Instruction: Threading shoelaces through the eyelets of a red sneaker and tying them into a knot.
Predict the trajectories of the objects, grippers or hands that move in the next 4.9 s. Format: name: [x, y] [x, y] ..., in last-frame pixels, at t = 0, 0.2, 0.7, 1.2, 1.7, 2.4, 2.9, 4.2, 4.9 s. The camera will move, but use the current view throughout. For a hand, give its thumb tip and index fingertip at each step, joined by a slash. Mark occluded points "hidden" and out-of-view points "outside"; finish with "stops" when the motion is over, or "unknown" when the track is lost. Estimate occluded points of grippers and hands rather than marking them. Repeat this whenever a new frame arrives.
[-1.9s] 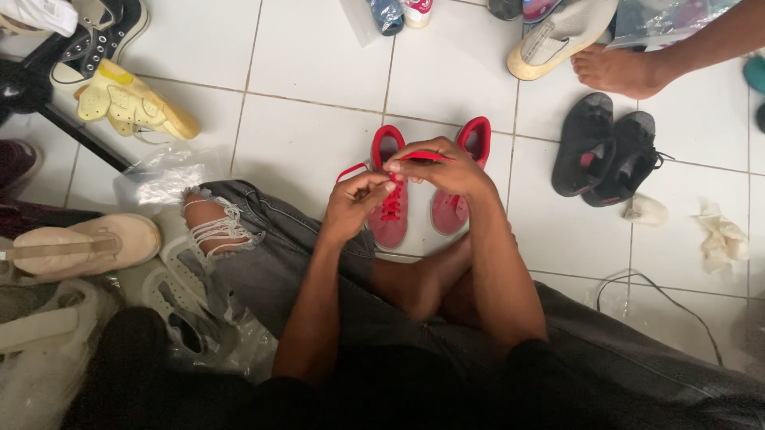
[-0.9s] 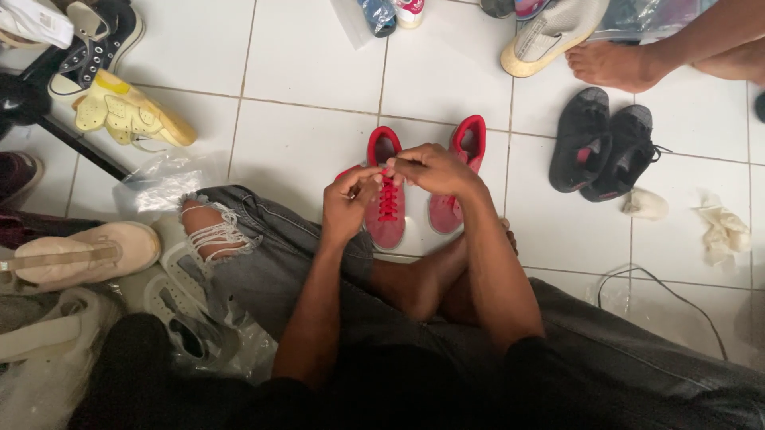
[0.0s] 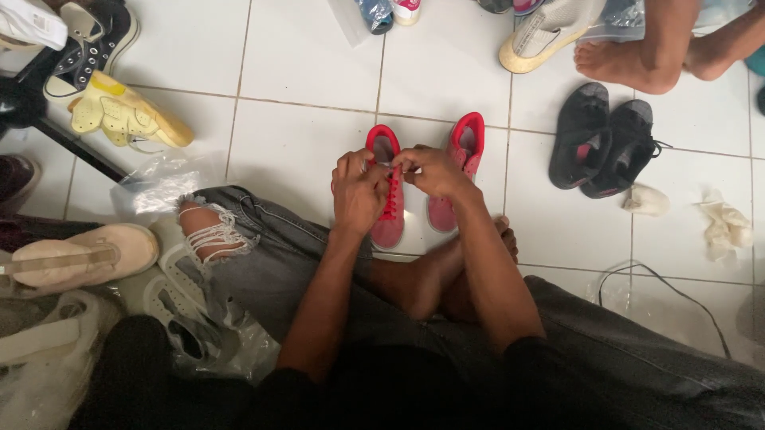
left hand: [381, 176]/[384, 176] [383, 179]/[386, 178] [384, 181]/[389, 180] [386, 181]/[392, 180] [386, 186]/[392, 179] [384, 192]/[389, 180] [368, 201]/[376, 170] [389, 205]/[390, 181] [386, 200]/[385, 173]
right hand: [403, 176]/[394, 167] [403, 178]/[396, 170] [402, 183]/[398, 174] [401, 185]/[398, 173] [405, 192]/[404, 182] [406, 183]/[411, 184] [423, 187]/[428, 181] [415, 188]/[423, 193] [445, 167]/[448, 178]

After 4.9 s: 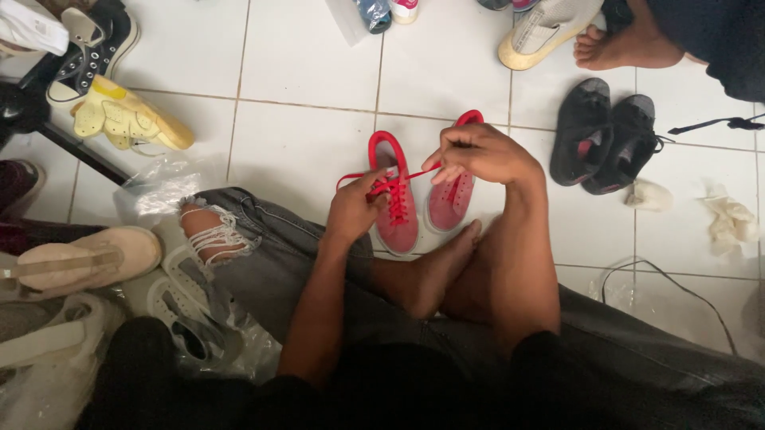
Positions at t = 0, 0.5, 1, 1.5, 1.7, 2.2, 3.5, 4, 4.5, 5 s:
red laced sneaker: [392, 193] [394, 193] [395, 195] [399, 196] [399, 196] [400, 195] [390, 188] [389, 190] [391, 191] [392, 175]
left hand: [387, 199]/[387, 171] [389, 200]/[388, 173] [392, 200]/[391, 172] [393, 200]/[398, 172] [394, 200]/[400, 175] [398, 194]/[405, 178] [370, 181]/[383, 171] [371, 191]/[380, 167] [382, 189]/[377, 184] [375, 166]/[377, 167]
right hand: [446, 164]/[449, 175] [467, 147]/[468, 156] [418, 177]/[422, 173] [418, 186]/[417, 185] [418, 189]/[419, 188] [413, 187]/[417, 189] [406, 171]/[406, 181] [425, 158]/[432, 163] [404, 183]/[409, 180] [398, 187]/[406, 189]

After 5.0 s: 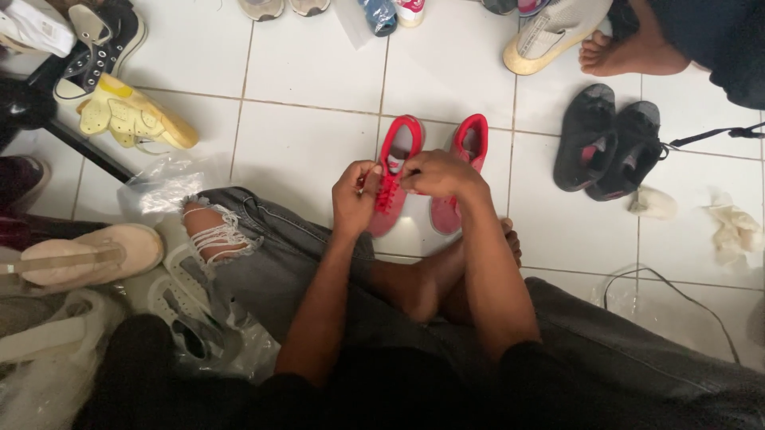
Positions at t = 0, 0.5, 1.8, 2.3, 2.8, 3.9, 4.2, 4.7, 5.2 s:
red laced sneaker: [393, 178] [398, 186] [374, 172] [382, 210] [387, 189] [392, 189] stops
red shoelace: [387, 186] [396, 190] [379, 161] [389, 184] stops
left hand: [376, 168]/[379, 170] [388, 180]/[393, 179] [369, 169]/[372, 166] [385, 193]/[391, 194] [383, 184]/[384, 188] stops
right hand: [399, 190]/[407, 192] [419, 175]/[426, 182] [411, 135]/[417, 155] [413, 154]/[413, 118] [388, 198]/[390, 186] [395, 189]/[396, 175] [388, 198]/[394, 188] [399, 182]/[410, 186] [390, 184]/[397, 182]

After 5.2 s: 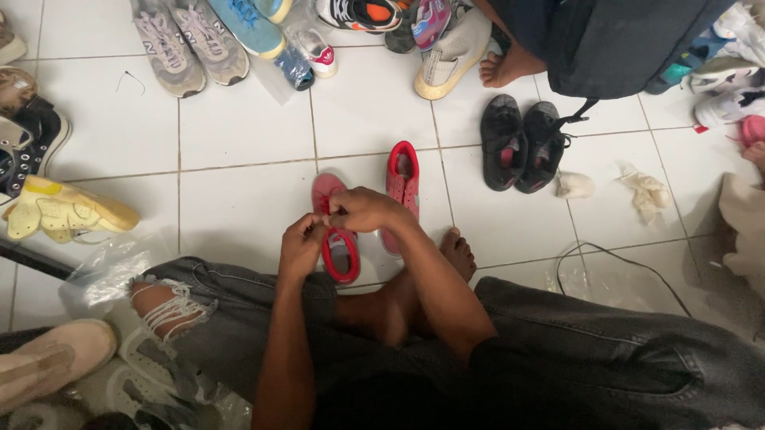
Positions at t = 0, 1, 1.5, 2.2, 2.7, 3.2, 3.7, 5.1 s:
left hand: [326, 223]/[331, 232] [333, 231]/[330, 232] [334, 233]/[331, 225] [315, 240]/[314, 236] [325, 219]/[325, 227] [340, 218]/[339, 216] [320, 217]/[325, 217] [329, 232]/[328, 227]
right hand: [329, 225]/[337, 221] [321, 210]/[324, 206] [335, 241]/[335, 233] [359, 235]/[359, 236] [351, 231]/[356, 231] [346, 216]/[345, 201] [334, 239]/[336, 221] [337, 233]/[337, 237]

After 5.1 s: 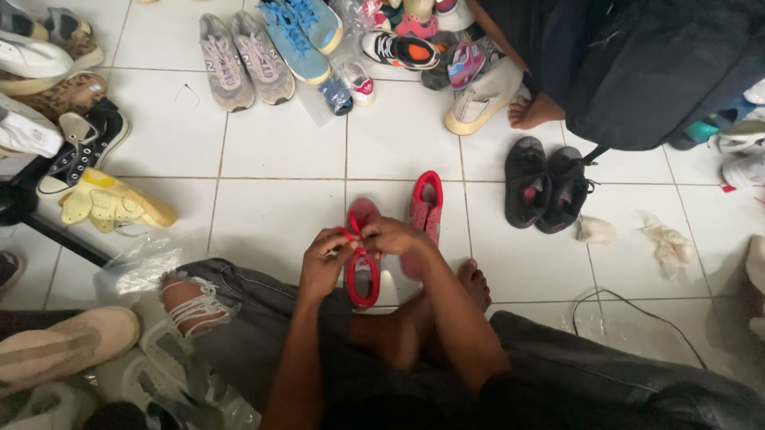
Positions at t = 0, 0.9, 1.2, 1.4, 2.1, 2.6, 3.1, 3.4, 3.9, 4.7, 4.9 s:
left hand: [356, 244]/[355, 239] [359, 240]/[353, 236] [368, 250]/[364, 239] [364, 250]/[365, 242] [360, 243]/[362, 244] [345, 243]/[348, 234] [335, 234]/[335, 223] [320, 229]/[319, 221] [325, 227]/[325, 217] [342, 242]/[347, 240] [348, 244]/[353, 244]
right hand: [361, 247]/[361, 250] [372, 244]/[369, 244] [371, 244]/[372, 244] [372, 247]/[373, 245] [364, 257]/[372, 249] [386, 261]/[390, 259] [375, 238]/[372, 232] [374, 238]/[371, 232] [373, 236]/[371, 236] [378, 270]/[380, 257] [377, 266]/[378, 264]

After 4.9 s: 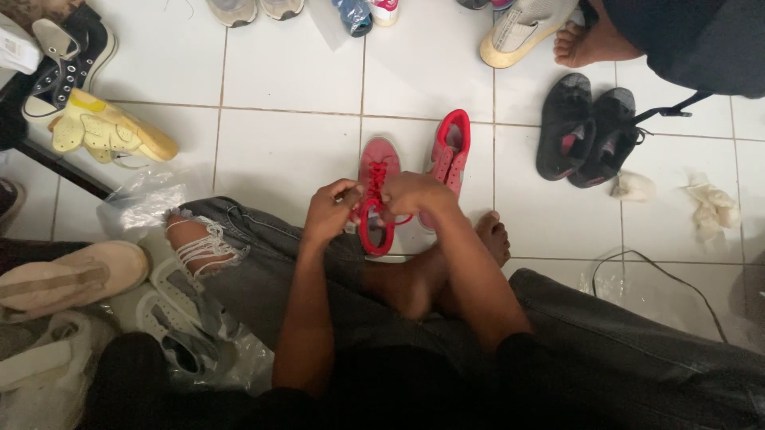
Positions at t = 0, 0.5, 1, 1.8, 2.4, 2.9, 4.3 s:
left hand: [358, 189]/[364, 190] [364, 199]/[370, 195] [355, 183]/[359, 182] [360, 199]/[368, 195] [375, 207]/[371, 185] [372, 183]/[365, 189] [359, 176]/[359, 174]
right hand: [389, 215]/[390, 212] [388, 211]/[385, 209] [393, 206]/[386, 204] [385, 205]/[387, 212] [386, 189]/[379, 180] [383, 186]/[373, 180] [369, 186]/[369, 182]

